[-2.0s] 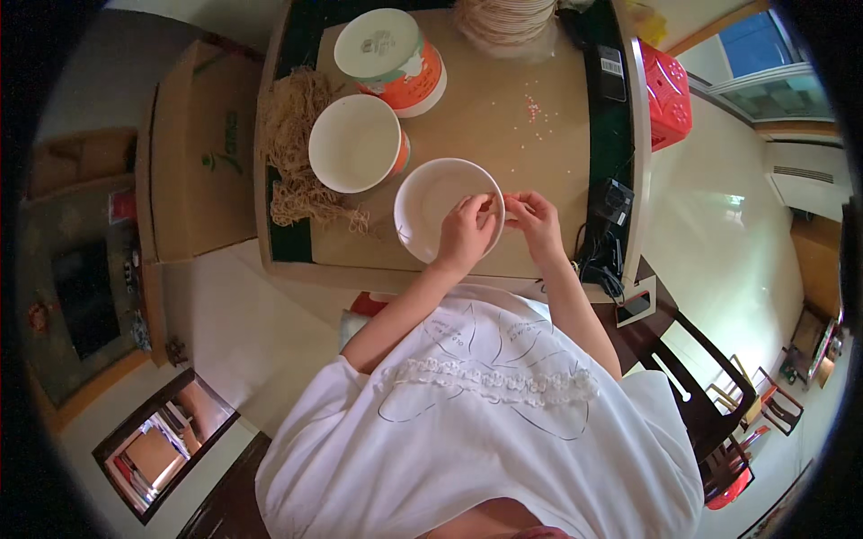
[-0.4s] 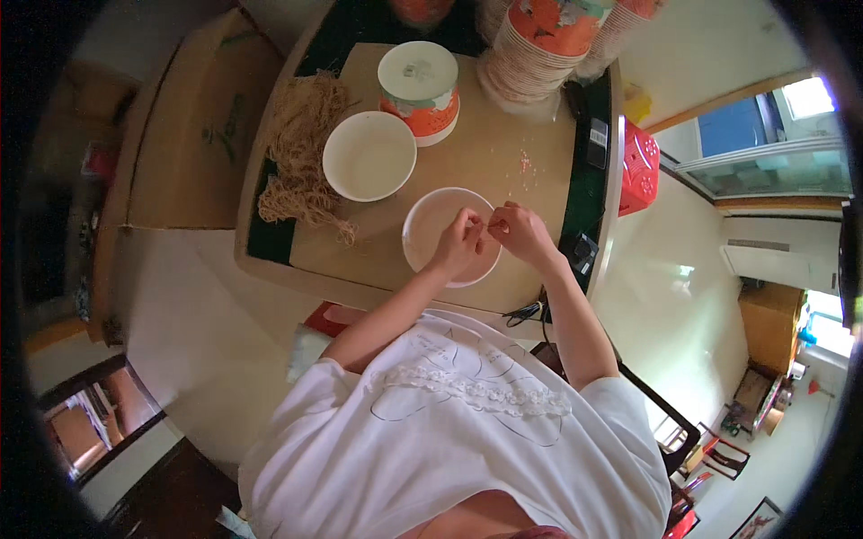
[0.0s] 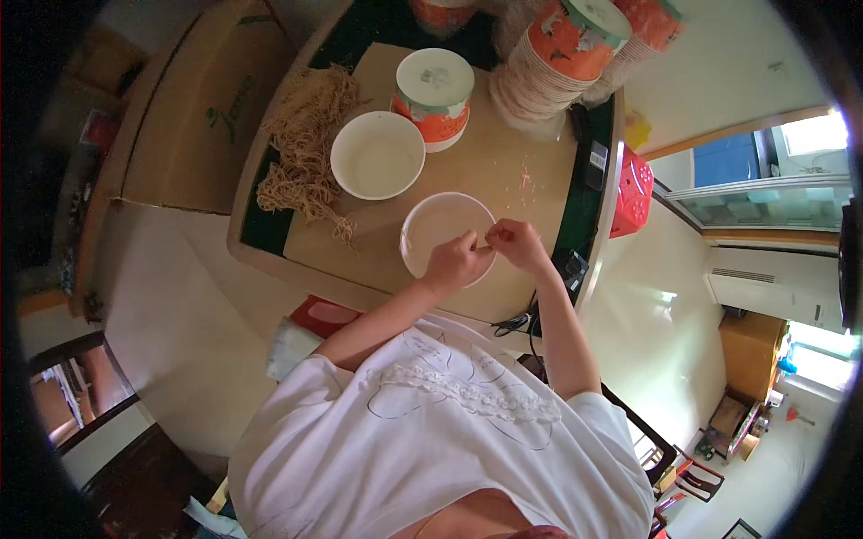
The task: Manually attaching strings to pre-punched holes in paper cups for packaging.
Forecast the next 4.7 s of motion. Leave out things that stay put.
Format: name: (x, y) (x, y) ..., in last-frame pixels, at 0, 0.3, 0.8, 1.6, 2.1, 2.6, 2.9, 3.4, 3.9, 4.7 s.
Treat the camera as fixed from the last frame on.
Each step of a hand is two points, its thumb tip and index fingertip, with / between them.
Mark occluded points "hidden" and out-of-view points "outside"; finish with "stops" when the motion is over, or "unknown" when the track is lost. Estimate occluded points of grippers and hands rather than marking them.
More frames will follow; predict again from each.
white and orange paper cup: (449, 240) (448, 239) (445, 236) (442, 230) (442, 228) (436, 225) (429, 227) (423, 232) stops
tan twine string: (479, 248) (478, 244) (475, 242) (477, 244) (476, 242) (467, 232) (461, 234) (459, 230) (454, 230) (459, 225)
left hand: (487, 257)/(481, 255) (489, 252)/(484, 249) (479, 247)/(474, 249) (478, 257)/(483, 248) (471, 252)/(480, 243) (477, 234)/(474, 239) (464, 230)/(463, 236) (468, 227)/(465, 233) (459, 225)/(459, 228) (461, 238)/(461, 233)
right hand: (490, 238)/(491, 238) (489, 238)/(488, 237) (487, 243)/(483, 236) (487, 226)/(487, 225) (486, 228)/(485, 225) (482, 232)/(481, 229) (478, 236)/(477, 230) (474, 236)/(475, 232) (472, 238)/(470, 229) (472, 220)/(468, 217)

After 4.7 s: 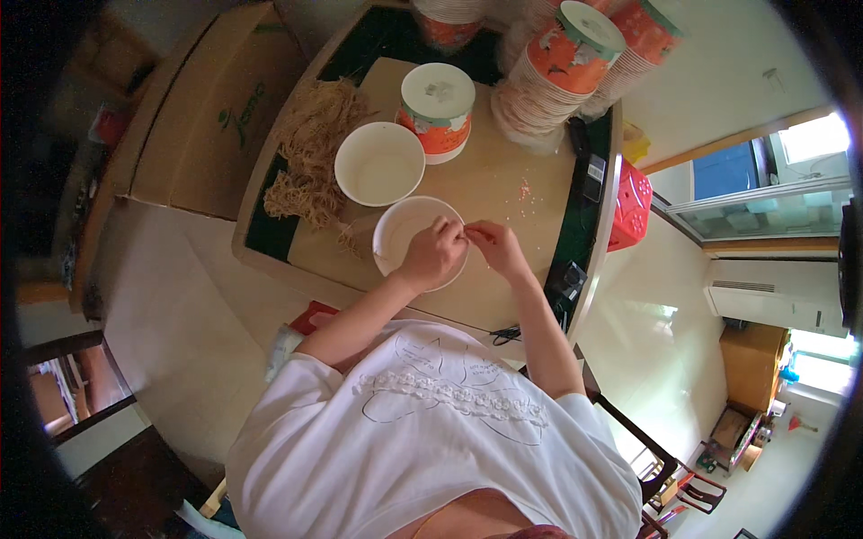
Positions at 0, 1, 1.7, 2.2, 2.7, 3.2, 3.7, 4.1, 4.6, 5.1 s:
tan twine string: (460, 234) (459, 229) (460, 239) (459, 237) (454, 245) stops
right hand: (472, 230)/(468, 227) (464, 236)/(468, 240) (460, 247)/(462, 252) (467, 237)/(466, 237) (466, 249)/(464, 246) (461, 247)/(460, 247) stops

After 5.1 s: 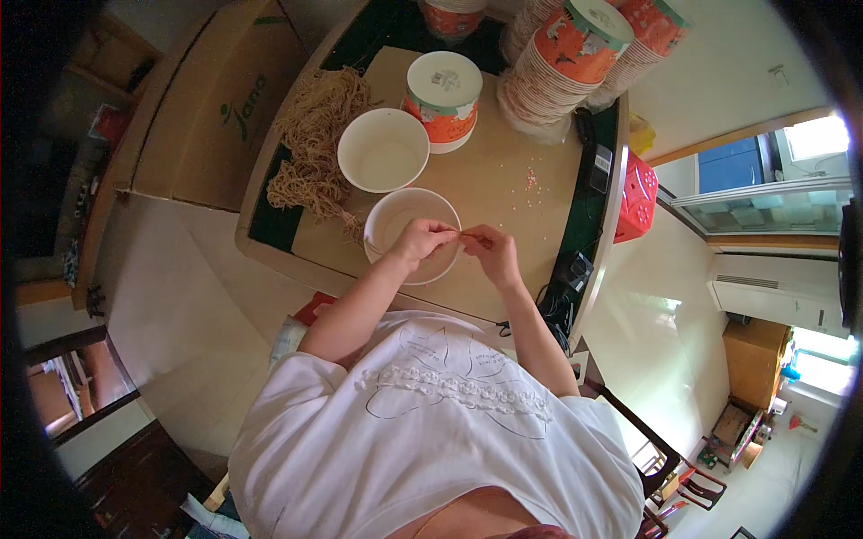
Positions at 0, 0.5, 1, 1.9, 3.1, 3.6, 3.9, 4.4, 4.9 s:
left hand: (455, 234)/(457, 236) (454, 231)/(458, 233) (454, 239)/(455, 233) (453, 235)/(451, 232) (444, 220)/(443, 224) (440, 227)/(439, 228) (440, 236)/(437, 234) stops

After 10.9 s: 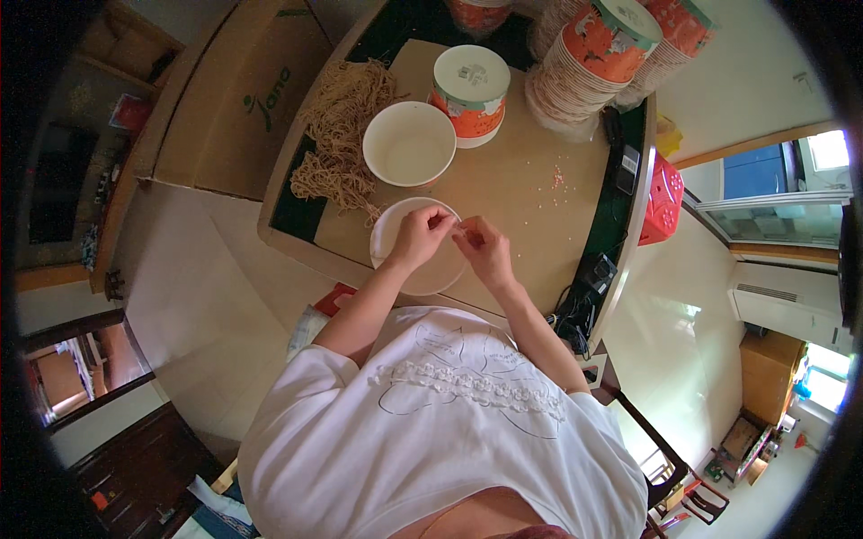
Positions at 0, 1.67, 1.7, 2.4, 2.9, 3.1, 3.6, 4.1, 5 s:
white and orange paper cup: (419, 245) (418, 244) (417, 244) (425, 243) (446, 269) stops
tan twine string: (454, 225) (460, 232) (461, 232) (458, 237) (476, 262) (479, 269) (478, 247) (484, 245) (485, 240)
left hand: (453, 221)/(450, 222) (456, 236)/(451, 232) (457, 237)/(451, 231) (454, 239)/(449, 238) (476, 282)/(473, 284) (476, 289)/(475, 290) (471, 249)/(466, 237) (478, 249)/(480, 238) (478, 246)/(480, 235)
right hand: (459, 238)/(464, 232) (458, 243)/(460, 236) (459, 243)/(461, 236) (465, 239)/(466, 236) (483, 241)/(487, 239) (484, 245)/(486, 240) (495, 246)/(490, 246) (502, 250)/(504, 243) (495, 239)/(491, 239)

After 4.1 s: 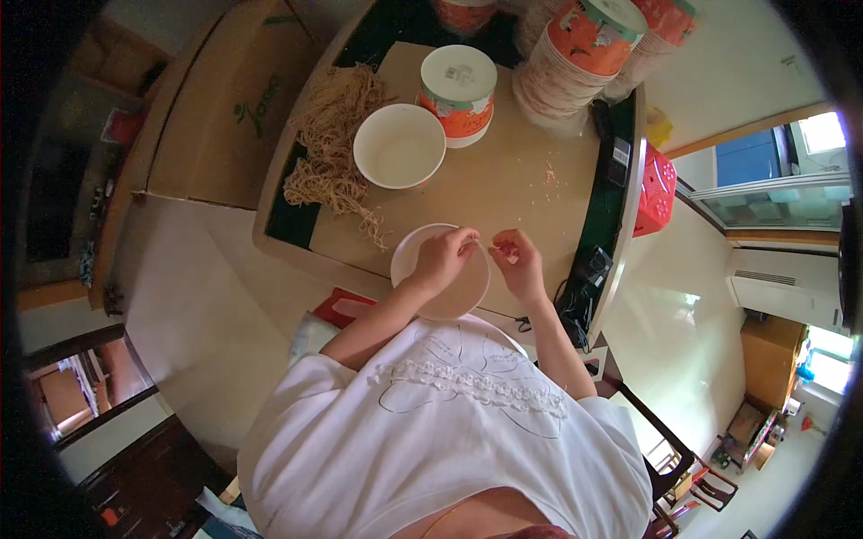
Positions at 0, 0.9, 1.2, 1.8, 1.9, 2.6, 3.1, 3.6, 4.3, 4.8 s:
tan twine string: (479, 244) (479, 238) (476, 238) (476, 237) (477, 237) (459, 237) (464, 247) (456, 231) (462, 234) (472, 275)
left hand: (473, 248)/(474, 237) (473, 245)/(474, 234) (471, 245)/(473, 233) (472, 245)/(473, 232) (469, 245)/(470, 232) (461, 248)/(452, 236) (468, 256)/(464, 259) (446, 236)/(447, 243) (448, 240)/(450, 245) (467, 282)/(464, 287)
right hand: (496, 247)/(498, 240) (489, 237)/(486, 237) (482, 242)/(485, 236) (486, 240)/(490, 235) (486, 242)/(489, 238) (471, 241)/(470, 231) (467, 243)/(469, 242) (469, 251)/(478, 228) (482, 232)/(480, 231) (524, 227)/(523, 225)

